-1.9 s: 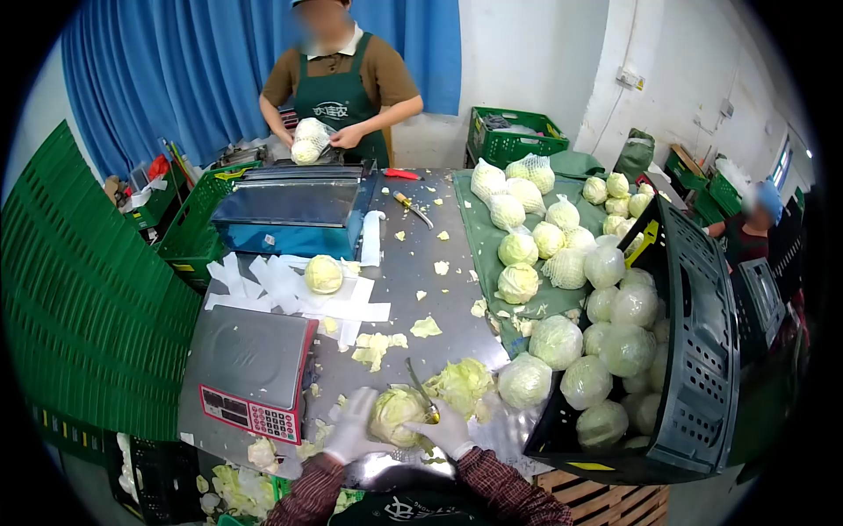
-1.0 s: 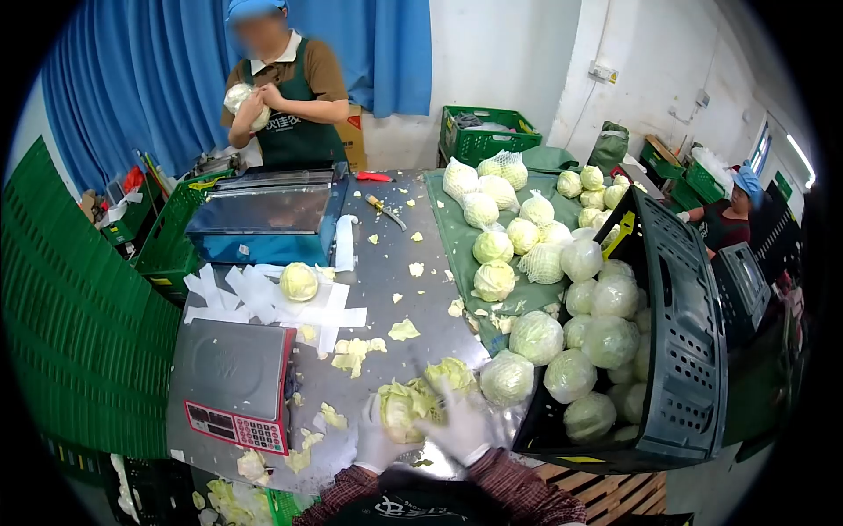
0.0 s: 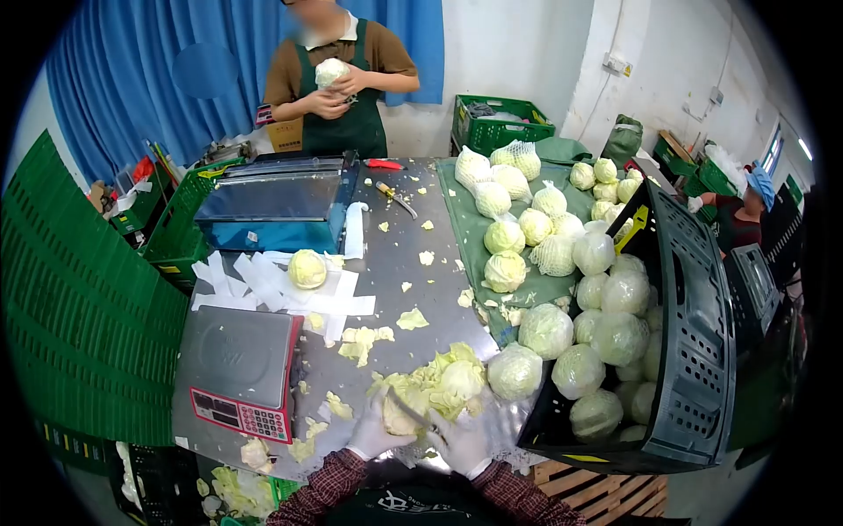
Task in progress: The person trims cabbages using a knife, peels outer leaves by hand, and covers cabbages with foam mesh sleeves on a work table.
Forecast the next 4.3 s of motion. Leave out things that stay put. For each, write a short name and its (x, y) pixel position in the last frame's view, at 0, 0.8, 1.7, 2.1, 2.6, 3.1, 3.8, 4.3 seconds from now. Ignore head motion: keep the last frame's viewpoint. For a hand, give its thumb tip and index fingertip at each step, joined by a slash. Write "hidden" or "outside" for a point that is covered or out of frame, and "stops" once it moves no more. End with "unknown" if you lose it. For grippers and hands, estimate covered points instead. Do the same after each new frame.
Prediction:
curved knife with yellow handle: (412, 414) hidden (416, 364) (389, 414) (390, 415) (398, 424) (407, 391) (384, 418)
small pale cabbage: (403, 410) (398, 413) (388, 437) (387, 441) (386, 430) (389, 420) (393, 422) (374, 444)
left hand: (414, 438)/(383, 387) (408, 446)/(381, 399) (395, 462)/(359, 411) (391, 460)/(357, 408) (362, 426)/(389, 424) (410, 438)/(364, 396) (409, 449)/(372, 408) (385, 458)/(343, 428)
right hand: (429, 436)/(434, 408) (396, 425)/(424, 374) (419, 398)/(432, 365) (395, 434)/(399, 418) (393, 438)/(403, 403) (412, 445)/(417, 420) (401, 423)/(429, 379) (385, 450)/(390, 415)

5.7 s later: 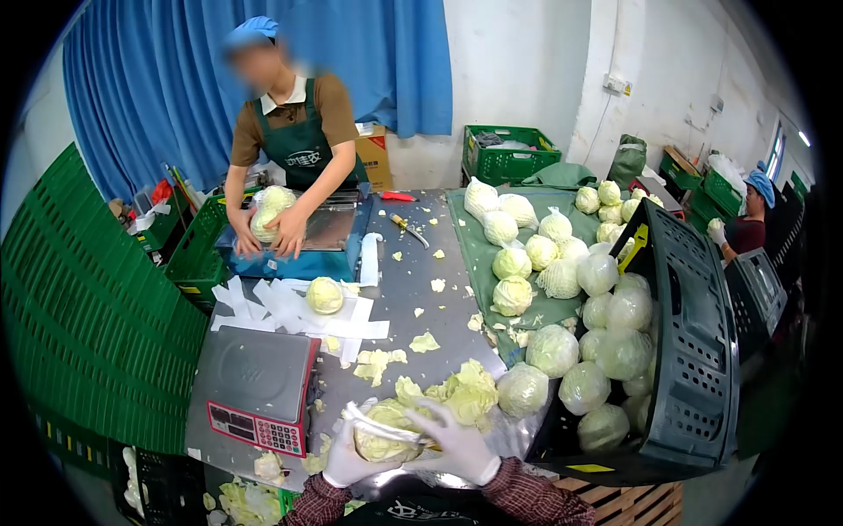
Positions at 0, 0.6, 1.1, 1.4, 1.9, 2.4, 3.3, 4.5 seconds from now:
curved knife with yellow handle: (393, 431) (422, 431) (389, 434) (420, 419) (403, 443) (430, 404) (397, 430) (414, 424)
small pale cabbage: (386, 431) (396, 449) (385, 437) (391, 438) (397, 429) (398, 435) (384, 456) (396, 427)
left hand: (403, 464)/(369, 405) (410, 478)/(390, 422) (400, 469)/(372, 417) (401, 445)/(369, 416) (415, 451)/(379, 410) (417, 459)/(379, 421) (396, 470)/(372, 442) (415, 452)/(375, 407)
right hand: (412, 457)/(418, 406) (426, 447)/(428, 433) (402, 454)/(408, 433) (420, 442)/(426, 422) (416, 458)/(422, 429) (410, 439)/(440, 397) (405, 464)/(410, 441) (427, 446)/(432, 421)

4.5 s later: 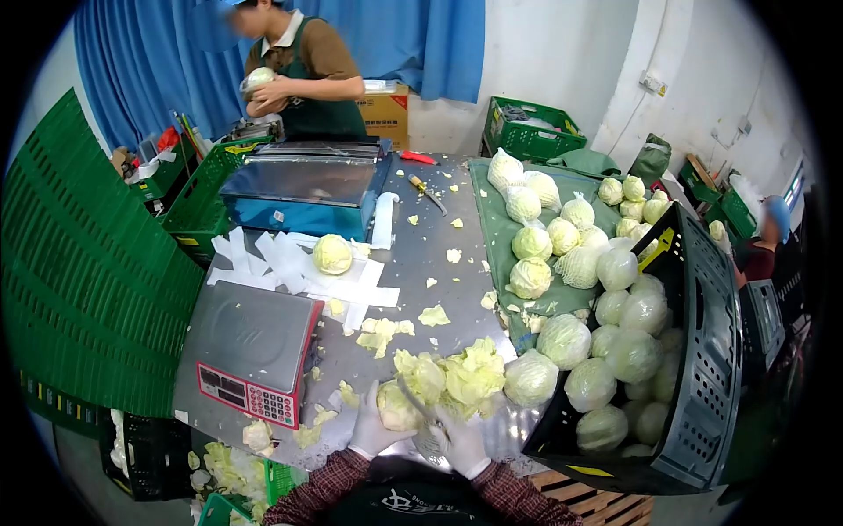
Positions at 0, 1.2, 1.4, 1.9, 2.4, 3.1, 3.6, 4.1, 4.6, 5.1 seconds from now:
curved knife with yellow handle: (419, 405) (448, 381) (436, 431) (415, 430) (435, 399) (431, 421) (459, 374) (413, 410) (428, 428) (430, 439)
small pale cabbage: (399, 406) (412, 438) (404, 423) (410, 408) (406, 418) (409, 416) (384, 417) (401, 432) (414, 424) (428, 423)
left hand: (416, 435)/(378, 383) (422, 462)/(396, 418) (421, 442)/(388, 405) (430, 427)/(389, 385) (419, 439)/(381, 395) (427, 437)/(390, 402) (398, 434)/(364, 404) (396, 466)/(372, 429) (430, 455)/(400, 411) (442, 451)/(403, 406)
right hand: (430, 431)/(439, 404) (441, 413)/(458, 387) (443, 448)/(452, 426) (425, 450)/(438, 446) (443, 419)/(449, 412) (427, 425)/(441, 401) (441, 400)/(455, 388) (403, 439)/(415, 399) (439, 452)/(445, 429) (440, 460)/(453, 432)

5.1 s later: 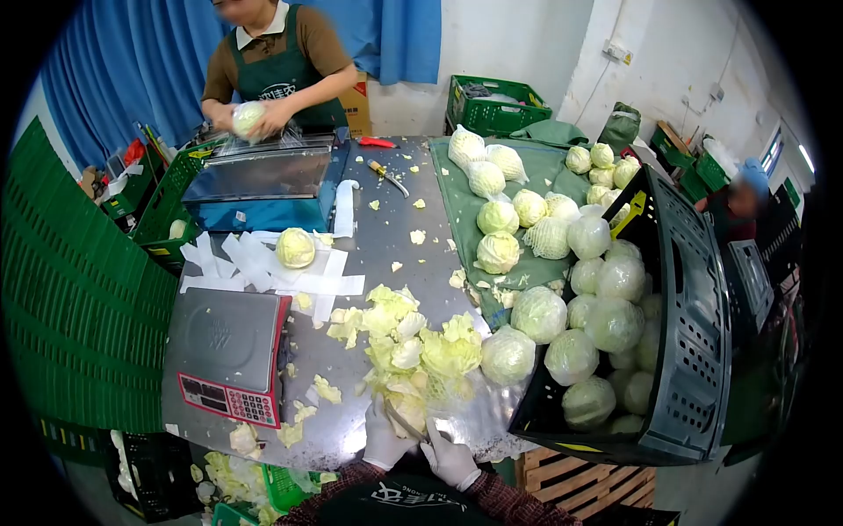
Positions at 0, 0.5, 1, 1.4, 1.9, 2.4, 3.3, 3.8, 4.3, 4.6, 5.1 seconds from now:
curved knife with yellow handle: (408, 426) (429, 374) (412, 403) (388, 414) (390, 417) (387, 371) (425, 366) (359, 413) (366, 432) (371, 444) (454, 353)
small pale cabbage: (406, 410) (391, 415) (371, 400) (390, 394) (390, 394) (388, 405) (352, 413) (351, 406) (353, 409) (355, 409) (362, 417)
left hand: (424, 437)/(378, 394) (409, 432)/(365, 395) (386, 417)/(341, 383) (400, 423)/(377, 387) (401, 416)/(381, 387) (402, 424)/(366, 386) (364, 449)/(340, 378) (358, 440)/(340, 380) (353, 440)/(341, 381) (366, 436)/(350, 386) (355, 448)/(357, 388)
right hand: (422, 447)/(431, 418) (420, 400)/(435, 375) (421, 421)/(430, 397) (401, 436)/(411, 405) (400, 436)/(411, 403) (391, 401)/(415, 358) (424, 392)/(411, 392) (379, 434)/(381, 411) (399, 425)/(398, 381) (379, 447)/(375, 411) (419, 389)/(418, 386)

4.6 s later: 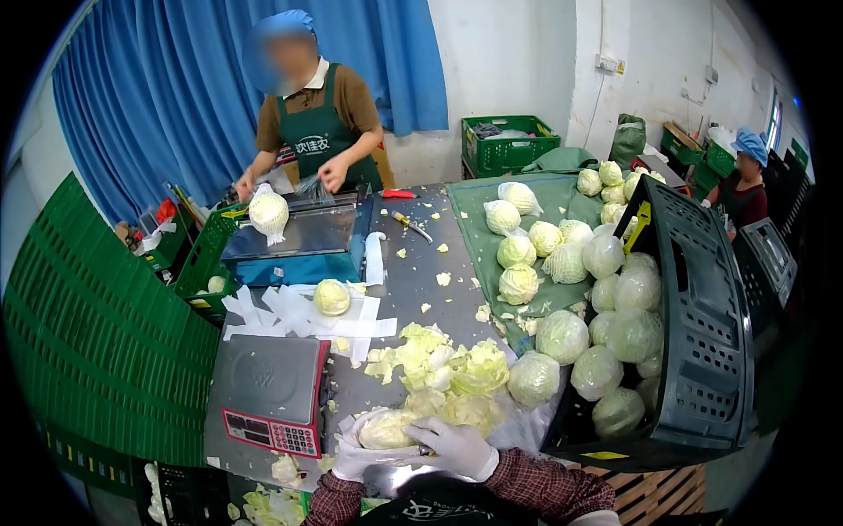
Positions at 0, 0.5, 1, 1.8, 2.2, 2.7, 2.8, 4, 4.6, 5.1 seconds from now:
curved knife with yellow handle: (402, 459) (473, 373) (422, 404) (470, 395) (408, 398) (417, 320) (445, 320) (474, 374) (558, 387) (558, 391)
small pale cabbage: (389, 430) (395, 438) (389, 434) (389, 429) (378, 416) (351, 376) (352, 362) (296, 304) (283, 300) (283, 300)
round green cabbage: (532, 379) (532, 379) (532, 379) (532, 379) (532, 379) (532, 379) (532, 379) (532, 379) (532, 379) (515, 374)
left hand: (398, 454)/(384, 411) (388, 464)/(391, 414) (382, 467)/(381, 404) (360, 435)/(384, 399) (369, 439)/(380, 390) (322, 370)/(368, 359) (338, 372)/(358, 345) (300, 298)/(283, 297) (408, 337)/(406, 317) (515, 407)/(499, 344)
right hand: (409, 462)/(405, 430) (443, 407)/(442, 405) (420, 452)/(423, 426) (448, 413)/(461, 382) (401, 433)/(404, 409) (403, 352)/(394, 354) (424, 348)/(424, 343) (478, 395)/(485, 385) (537, 405)/(544, 399) (527, 417)/(528, 413)

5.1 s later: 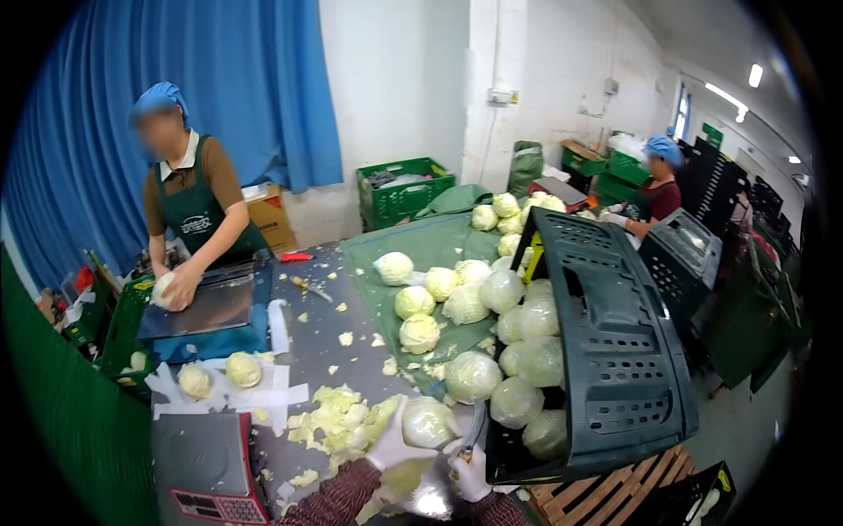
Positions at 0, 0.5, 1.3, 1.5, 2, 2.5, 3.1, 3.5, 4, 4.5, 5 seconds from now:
curved knife with yellow handle: (474, 431) (373, 469) (366, 480) (364, 482) (360, 489) (367, 469) (401, 420) (397, 448) (393, 477) (401, 435) (413, 444)
round green cabbage: (427, 423) (352, 489) (348, 493) (349, 487) (348, 518) (350, 480) (339, 494) (297, 507) (383, 517) (350, 485) (361, 481)
white foam mesh sleeve: hidden hidden hidden hidden hidden (354, 467) (374, 465) (373, 469) (351, 484) (281, 447) (281, 447)
left hand: (434, 453)/(404, 398) (368, 515)/(321, 480) (370, 507)/(319, 484) (368, 506)/(319, 484) outside/(325, 518) (350, 489)/(348, 478) (348, 506)/(342, 472) (278, 487)/(311, 470) (348, 500)/(370, 497) (357, 500)/(329, 456) (368, 503)/(341, 458)
right hand: (449, 460)/(449, 456) (378, 494)/(376, 488) (385, 503)/(391, 498) (381, 489)/(389, 484) (356, 507)/(359, 501) (357, 487)/(363, 487) (401, 438)/(409, 456) (409, 456)/(414, 459) (395, 496)/(396, 490) (413, 458)/(411, 438) (409, 477)/(410, 459)

